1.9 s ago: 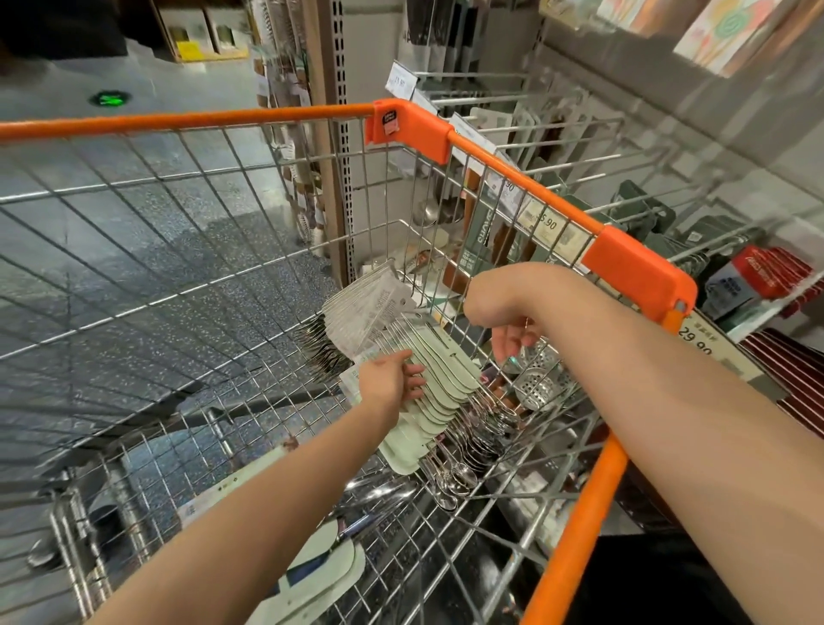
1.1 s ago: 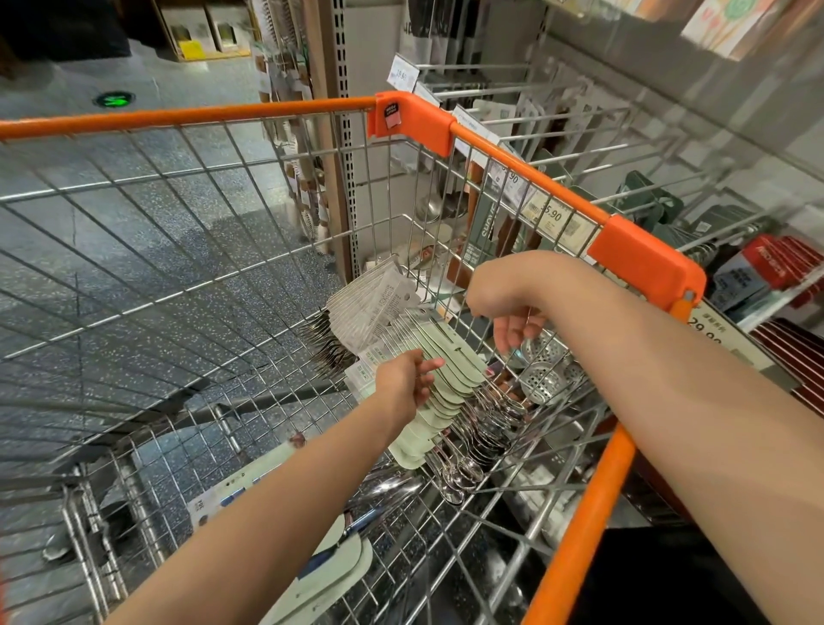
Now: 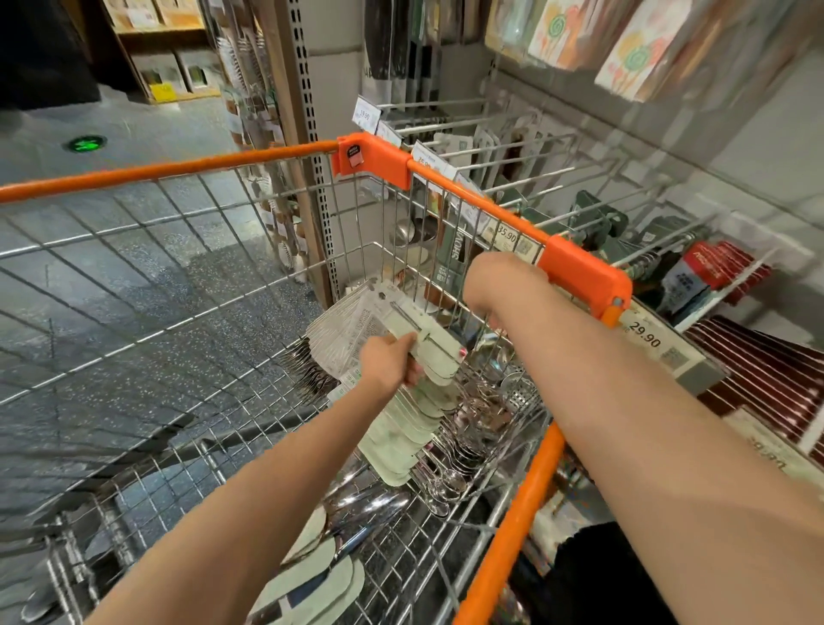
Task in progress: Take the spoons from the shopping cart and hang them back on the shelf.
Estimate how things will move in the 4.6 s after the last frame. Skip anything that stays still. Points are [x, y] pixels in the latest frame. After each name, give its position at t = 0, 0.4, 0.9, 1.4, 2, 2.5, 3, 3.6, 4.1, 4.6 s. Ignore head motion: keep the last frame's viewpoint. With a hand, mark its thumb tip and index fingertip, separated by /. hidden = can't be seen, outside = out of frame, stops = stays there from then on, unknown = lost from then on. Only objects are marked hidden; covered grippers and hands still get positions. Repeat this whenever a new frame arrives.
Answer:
small steel spoon on pale green card: [421, 334] [385, 240] outside outside outside outside hidden hidden hidden hidden
left hand: [411, 337]/[416, 360] [372, 242]/[382, 287] [737, 20]/[747, 107] outside outside outside outside outside outside outside
right hand: [481, 295]/[486, 293] [467, 205]/[494, 247] outside outside outside outside outside outside outside outside

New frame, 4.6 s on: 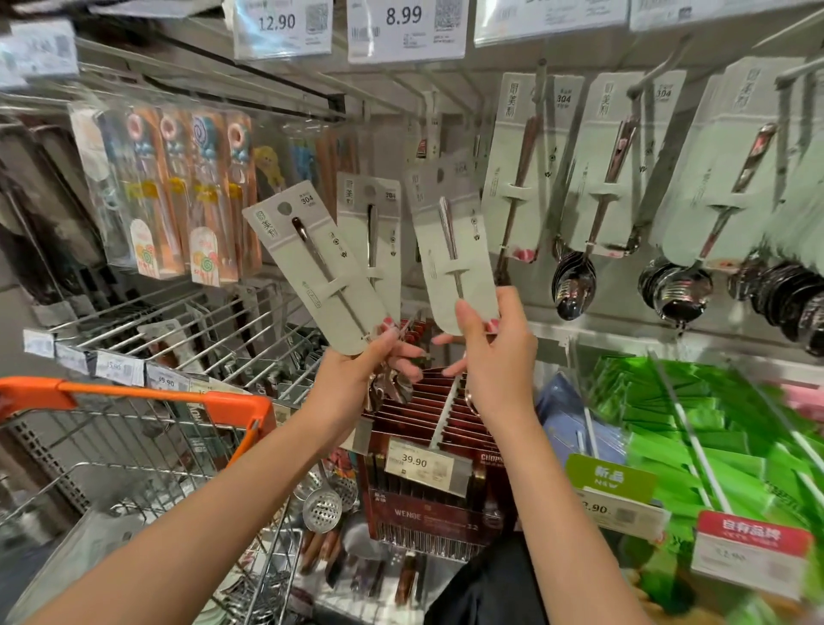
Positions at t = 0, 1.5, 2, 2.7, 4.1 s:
small steel spoon on pale green card: [455, 258] [526, 191] [526, 191] [526, 191] hidden
small steel spoon on pale green card: [373, 255] [387, 255] [434, 268] [468, 241] [517, 190]
small steel spoon on pale green card: [327, 278] [346, 277] [382, 285] [377, 283] [374, 283]
left hand: [393, 331]/[409, 342] [393, 332]/[416, 351] [418, 352]/[442, 374] [413, 346]/[424, 330] [402, 339]/[420, 335]
right hand: [459, 301]/[465, 305] [483, 312]/[450, 372] [420, 308]/[424, 351] [426, 300]/[428, 315] [485, 265]/[474, 280]

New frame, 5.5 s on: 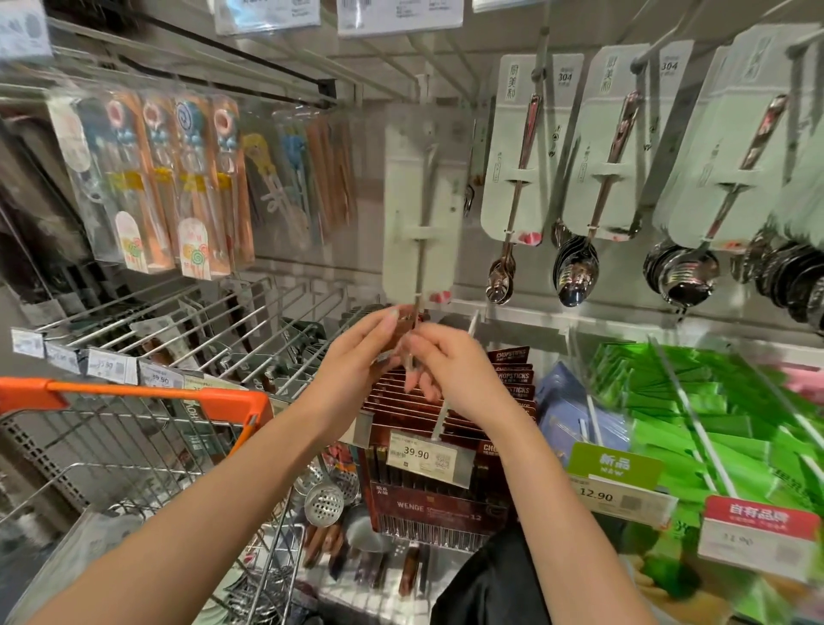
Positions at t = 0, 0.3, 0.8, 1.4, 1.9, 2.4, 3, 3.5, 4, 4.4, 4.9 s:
small steel spoon on pale green card: [422, 229] [517, 185] [519, 169] [516, 172] hidden hidden hidden hidden hidden hidden hidden
small steel spoon on pale green card: hidden hidden hidden hidden hidden hidden hidden [175, 563] [146, 575] [34, 503] [102, 289]
left hand: [396, 318]/[418, 315] [388, 313]/[417, 315] [381, 312]/[413, 317] [353, 319]/[367, 316] [145, 382]/[160, 377] [101, 594]/[117, 587] [153, 615]/[170, 606] [196, 550]/[195, 583] [161, 572]/[152, 603] [56, 503]/[63, 532] [105, 295]/[154, 310]
right hand: [409, 334]/[394, 349] [460, 294]/[450, 316] [485, 286]/[462, 299] [397, 325]/[388, 329] [156, 375]/[157, 395] [96, 511]/[134, 506] [146, 519]/[156, 515] unknown

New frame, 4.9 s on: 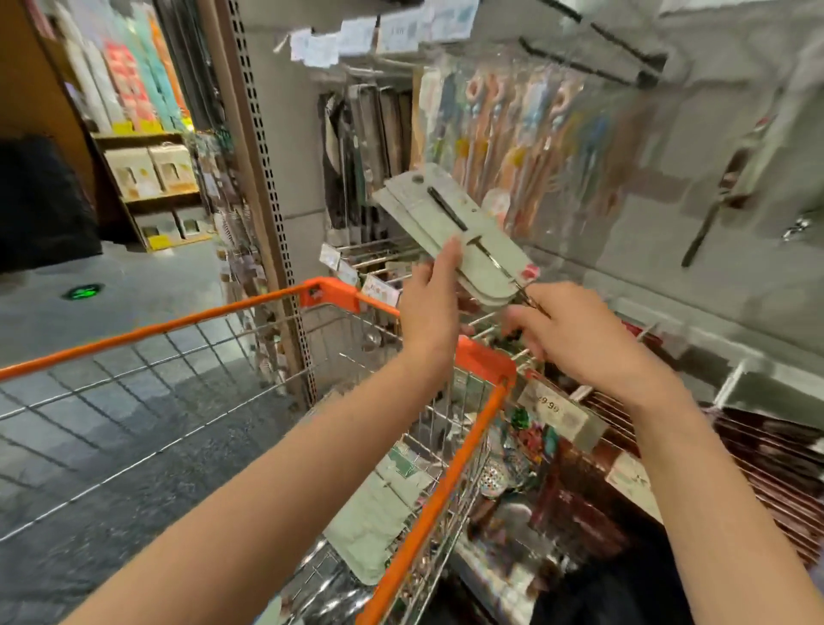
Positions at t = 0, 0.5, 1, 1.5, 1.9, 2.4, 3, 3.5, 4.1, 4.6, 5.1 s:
small steel spoon on pale green card: [469, 240] [608, 280] [623, 312] outside outside outside outside outside hidden hidden hidden
small steel spoon on pale green card: hidden hidden hidden [655, 313] [702, 318] [697, 318] [655, 315] [721, 326] outside outside outside
small steel spoon on pale green card: hidden hidden hidden [586, 278] [615, 277] [610, 276] [575, 278] [602, 293] [650, 309] [658, 311] [640, 315]
small steel spoon on pale green card: hidden hidden hidden [552, 280] [574, 276] [570, 275] [535, 275] [552, 278] [583, 286] [596, 282] [583, 287]
left hand: [449, 243]/[469, 263] [574, 282]/[643, 309] [592, 314]/[635, 333] [615, 324]/[649, 341] [642, 326]/[683, 358] [615, 313]/[706, 364] [581, 309]/[665, 343] [613, 323]/[637, 338] [658, 339]/[673, 356] [646, 325]/[708, 365] [620, 325]/[663, 335]
right hand: [500, 305]/[514, 334] [610, 332]/[593, 364] [642, 367]/[618, 398] outside outside [812, 351]/[774, 370] [616, 388]/[642, 433] [641, 412]/[661, 440] outside outside [702, 385]/[704, 448]

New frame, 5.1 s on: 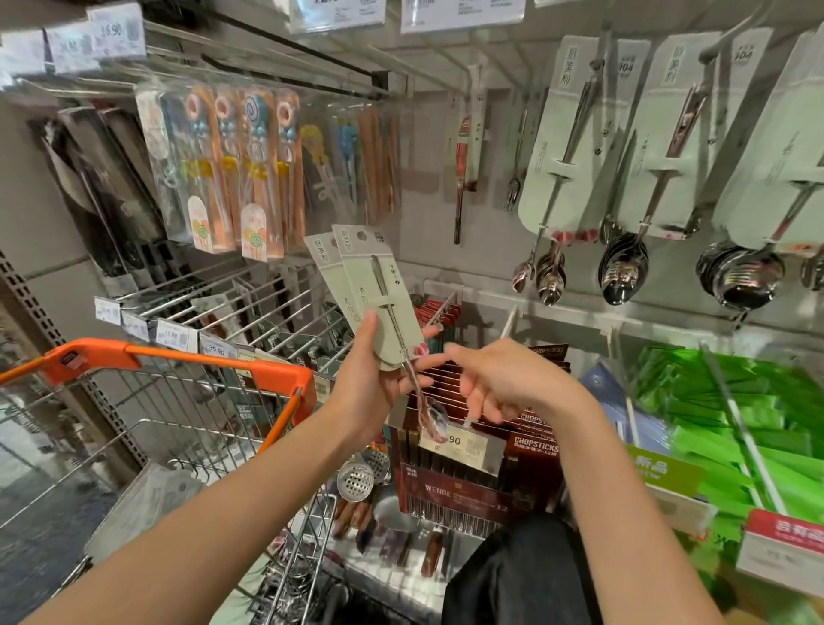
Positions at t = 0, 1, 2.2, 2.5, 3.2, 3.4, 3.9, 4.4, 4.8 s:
small steel spoon on pale green card: [385, 296] [391, 219] [569, 170] stops
small steel spoon on pale green card: [337, 283] [344, 294] [369, 306] [369, 306] [368, 303] [362, 303] [354, 302] [392, 236] [522, 190]
left hand: [373, 309]/[415, 308] [372, 303]/[397, 293] [393, 318]/[412, 310] [393, 320]/[413, 311] [392, 319]/[413, 311] [387, 316]/[410, 309] [375, 305]/[403, 297] [352, 300]/[409, 303] [337, 301]/[391, 309]
right hand: [445, 341]/[459, 392] [448, 320]/[443, 343] [528, 305]/[518, 311] [536, 298]/[518, 312] [545, 279]/[532, 300] [493, 305]/[485, 339] [395, 371]/[392, 407] [427, 319]/[413, 301] [487, 295]/[483, 276]

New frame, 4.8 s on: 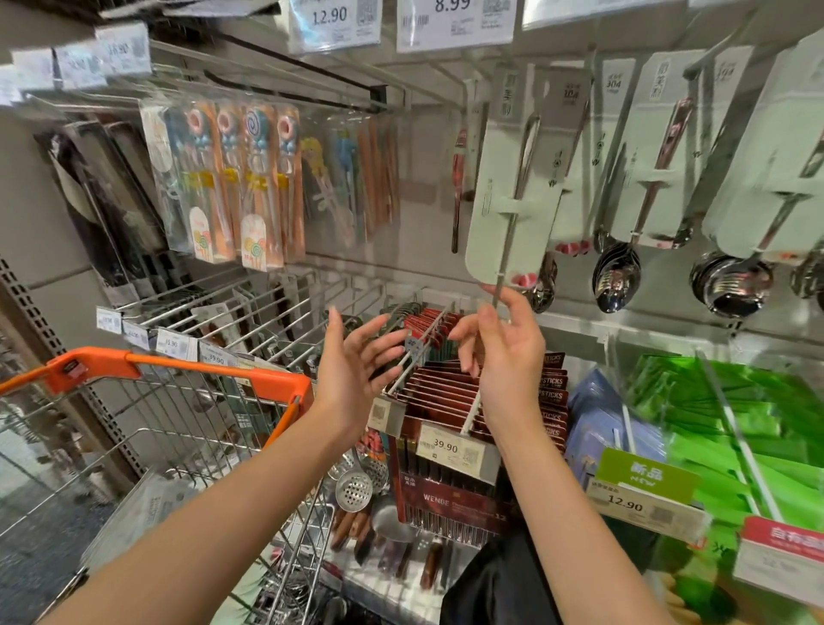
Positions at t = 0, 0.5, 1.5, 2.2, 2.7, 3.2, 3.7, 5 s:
small steel spoon on pale green card: [515, 200] [551, 208] [573, 179] [564, 179] hidden hidden hidden hidden
bunch of carded steel spoons: hidden hidden hidden hidden hidden hidden [217, 553] [197, 539]
left hand: [335, 309]/[389, 316] [341, 310]/[395, 318] [354, 313]/[409, 327] [347, 307]/[383, 316] [190, 406]/[207, 399] [157, 597]/[169, 592] [182, 621]/[198, 613] [200, 534]/[187, 571]
right hand: [482, 302]/[478, 284] [523, 297]/[526, 277] [554, 277]/[540, 288] [471, 304]/[454, 339] [194, 367]/[196, 412] [188, 481]/[204, 487] [206, 481]/[210, 486] [232, 459]/[243, 460]

